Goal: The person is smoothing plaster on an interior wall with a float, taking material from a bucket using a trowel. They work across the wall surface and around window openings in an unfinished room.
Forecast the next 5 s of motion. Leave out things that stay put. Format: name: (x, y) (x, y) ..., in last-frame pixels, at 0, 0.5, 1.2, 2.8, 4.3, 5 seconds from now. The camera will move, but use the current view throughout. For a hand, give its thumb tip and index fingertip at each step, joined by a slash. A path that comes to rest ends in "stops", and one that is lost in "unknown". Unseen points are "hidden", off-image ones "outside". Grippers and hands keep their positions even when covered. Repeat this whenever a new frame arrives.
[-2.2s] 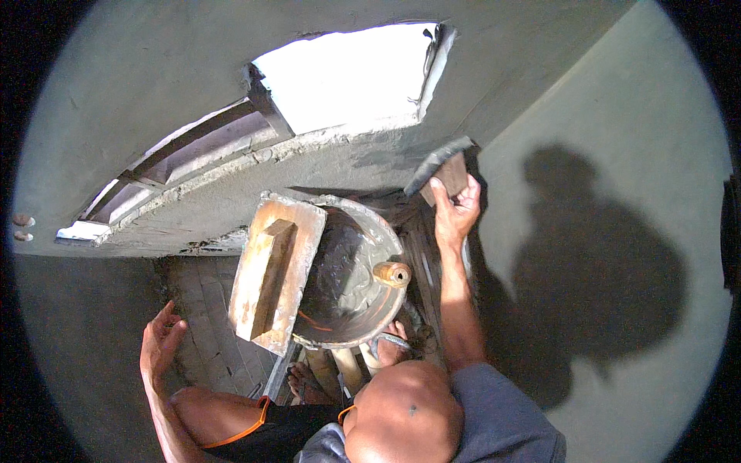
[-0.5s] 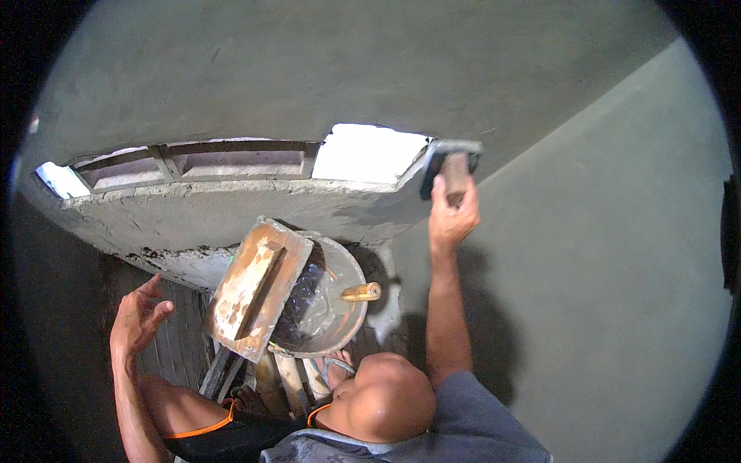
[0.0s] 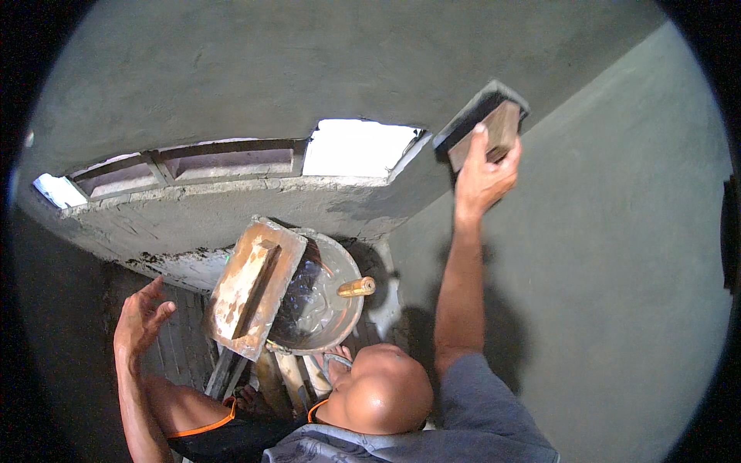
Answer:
sponge float with wooden handle: (483, 126) (485, 122) (462, 157) (410, 75) (474, 121) (351, 285)
left hand: (176, 310)/(157, 278) (178, 309)/(158, 279) (172, 310)/(150, 285) (173, 306)/(155, 276) (176, 309)/(159, 271) (208, 320)/(195, 284)
right hand: (474, 135)/(503, 140) (484, 125)/(508, 135) (461, 162)/(477, 164) (394, 98)/(414, 100) (470, 116)/(479, 119) (349, 275)/(352, 243)

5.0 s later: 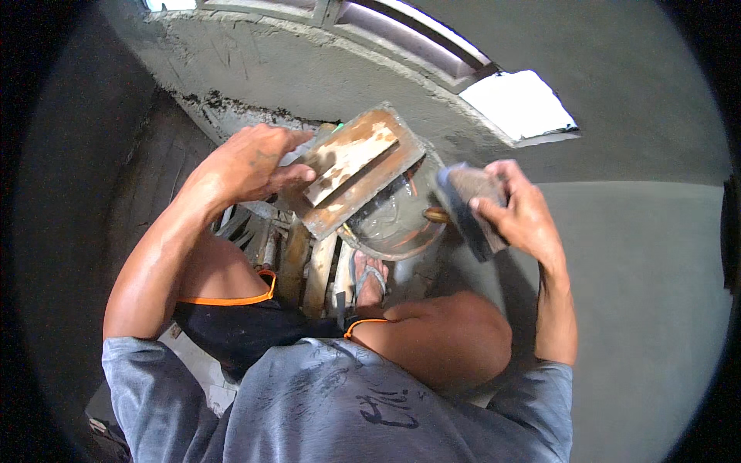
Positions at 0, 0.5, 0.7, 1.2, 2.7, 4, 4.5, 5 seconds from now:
sponge float with wooden handle: (472, 210) (382, 223) (382, 219) (441, 219) (596, 156) (488, 21) (533, 37) (605, 151)
left hand: (311, 173)/(305, 131) (305, 167)/(302, 125) (304, 170)/(300, 125) (304, 164)/(301, 122) (279, 158)/(269, 117) (279, 159)/(272, 113) (288, 155)/(280, 111) (267, 139)/(263, 94)
right hand: (479, 201)/(491, 175) (392, 203)/(401, 195) (389, 203)/(399, 197) (448, 211)/(442, 205) (593, 156)/(593, 161) (480, 64)/(517, 39) (500, 69)/(548, 51) (606, 154)/(606, 156)

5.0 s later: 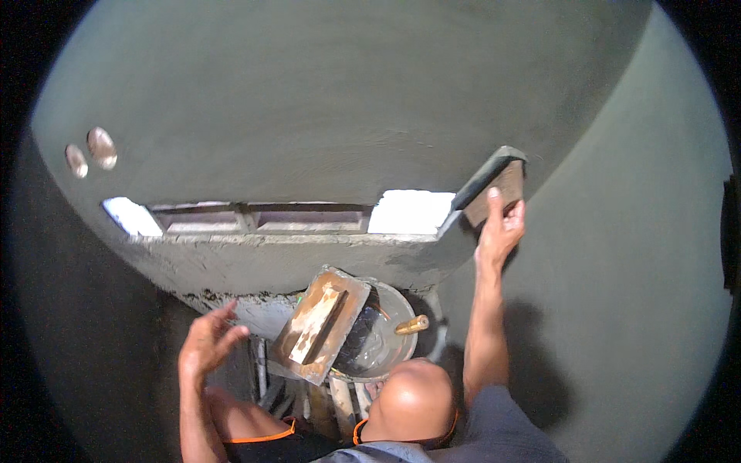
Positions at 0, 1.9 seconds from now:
sponge float with wooden handle: (491, 186) (228, 180)
left hand: (242, 332)/(228, 301) (72, 374)/(55, 360)
right hand: (491, 190)/(497, 187) (233, 208)/(249, 182)

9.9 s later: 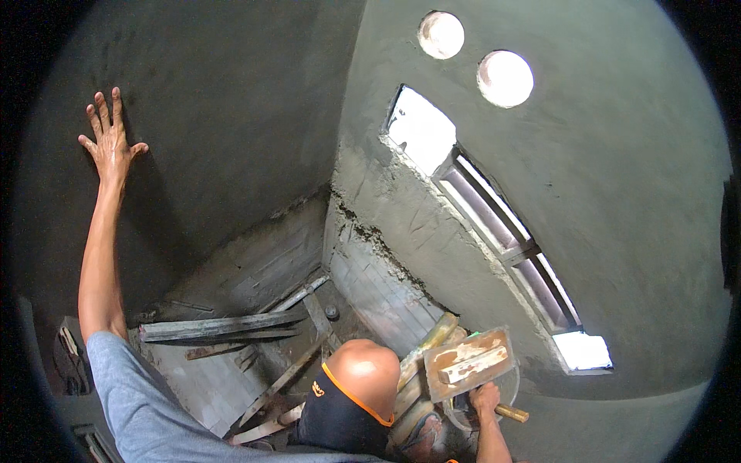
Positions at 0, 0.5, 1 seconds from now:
sponge float with wooden handle: (465, 404) (481, 416) (504, 392)
left hand: (140, 136)/(119, 87) (153, 127)/(129, 80) unknown
right hand: (471, 390)/(481, 390) (487, 405)/(498, 406) (514, 407)/(504, 394)

